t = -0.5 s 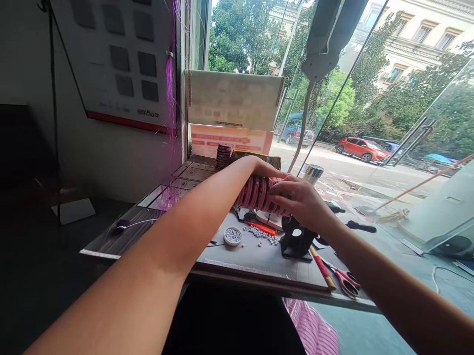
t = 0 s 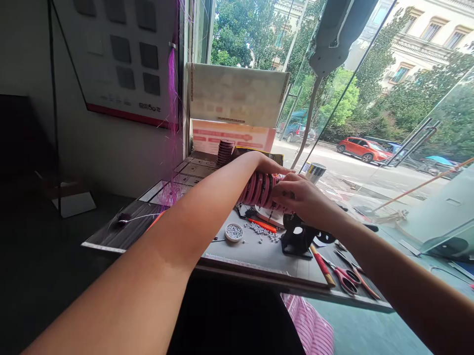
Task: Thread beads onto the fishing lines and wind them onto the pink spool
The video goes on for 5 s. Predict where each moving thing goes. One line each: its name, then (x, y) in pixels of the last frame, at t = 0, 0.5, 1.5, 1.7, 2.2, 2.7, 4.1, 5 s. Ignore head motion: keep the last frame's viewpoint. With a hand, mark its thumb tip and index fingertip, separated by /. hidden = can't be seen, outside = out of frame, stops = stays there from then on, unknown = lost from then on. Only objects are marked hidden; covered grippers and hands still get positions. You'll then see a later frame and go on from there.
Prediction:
pink ribbed spool: (264, 189) (265, 189) (268, 191) (268, 192) (256, 192) (249, 195) (250, 193) (269, 195)
left hand: (298, 175)/(276, 191) (299, 178)/(276, 188) (298, 173)/(278, 181) (298, 172)/(277, 181) (273, 181)/(277, 184) (270, 184)/(275, 185) (268, 184)/(273, 186) (276, 177)/(274, 180)
right hand: (275, 196)/(271, 199) (274, 201)/(273, 204) (248, 248)/(242, 247) (253, 253)/(247, 255) (256, 191)/(253, 191) (246, 200)/(246, 200) (249, 199)/(248, 204) (266, 243)/(263, 248)

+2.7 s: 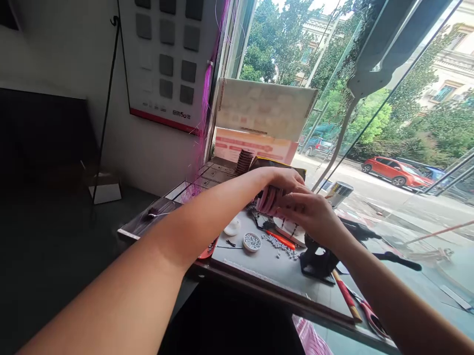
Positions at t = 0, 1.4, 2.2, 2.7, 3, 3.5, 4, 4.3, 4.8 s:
pink ribbed spool: (276, 203) (275, 202) (295, 206) (295, 206) (283, 205) (279, 205) (276, 205) (273, 204) (276, 201)
right hand: (278, 207)/(277, 208) (279, 207)/(277, 212) (287, 255)/(282, 260) (285, 254)/(282, 258) (282, 200)/(279, 200) (274, 200)/(271, 201) (271, 202)/(271, 205) (273, 203)/(271, 205) (273, 205)/(272, 210)

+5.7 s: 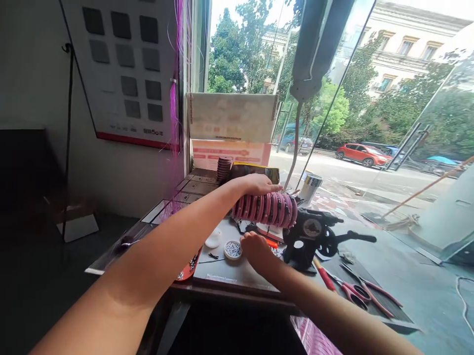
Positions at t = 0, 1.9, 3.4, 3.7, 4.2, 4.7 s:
left hand: (286, 188)/(269, 197) (294, 192)/(274, 201) (299, 193)/(279, 201) stops
right hand: (249, 247)/(244, 249) (296, 218)/(293, 221) unknown

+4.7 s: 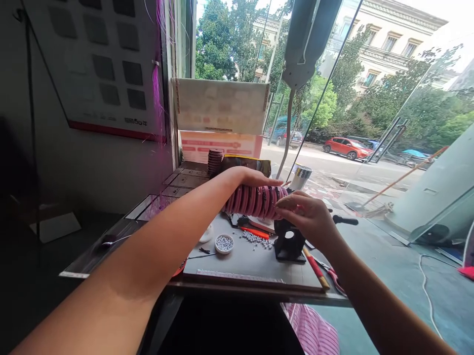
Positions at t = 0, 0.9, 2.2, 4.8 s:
right hand: (278, 210)/(276, 210) (280, 207)/(277, 209) (276, 206)/(272, 206) (258, 243)/(252, 244)

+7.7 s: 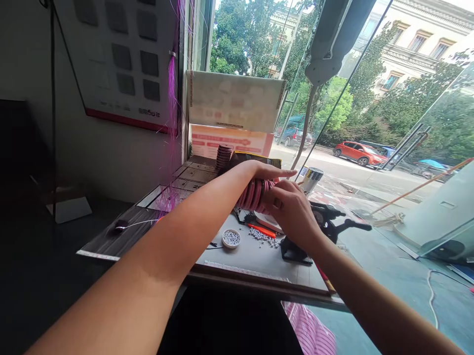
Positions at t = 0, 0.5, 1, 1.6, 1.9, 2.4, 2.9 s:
pink ribbed spool: (261, 195) (271, 199) (269, 202) (265, 198) stops
left hand: (300, 174)/(279, 189) (302, 175)/(281, 191) (301, 190)/(279, 192) (298, 185)/(278, 193) (298, 185)/(277, 194) (296, 180)/(277, 180) (296, 182)/(278, 183)
right hand: (266, 205)/(266, 210) (247, 231)/(244, 235) (248, 237)/(244, 239) (287, 202)/(285, 204) (287, 202)/(284, 204) (285, 202)/(281, 205) (284, 201)/(281, 206)

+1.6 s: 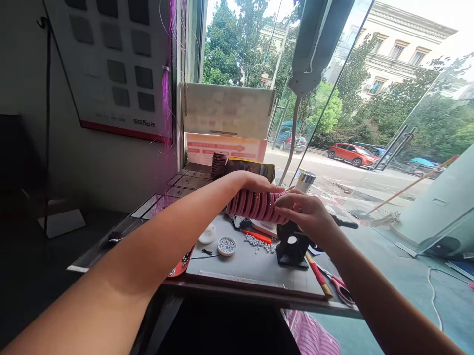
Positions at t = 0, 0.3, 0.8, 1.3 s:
left hand: (287, 191)/(270, 199) (287, 191)/(270, 199) (285, 186)/(269, 186) (285, 187)/(270, 189)

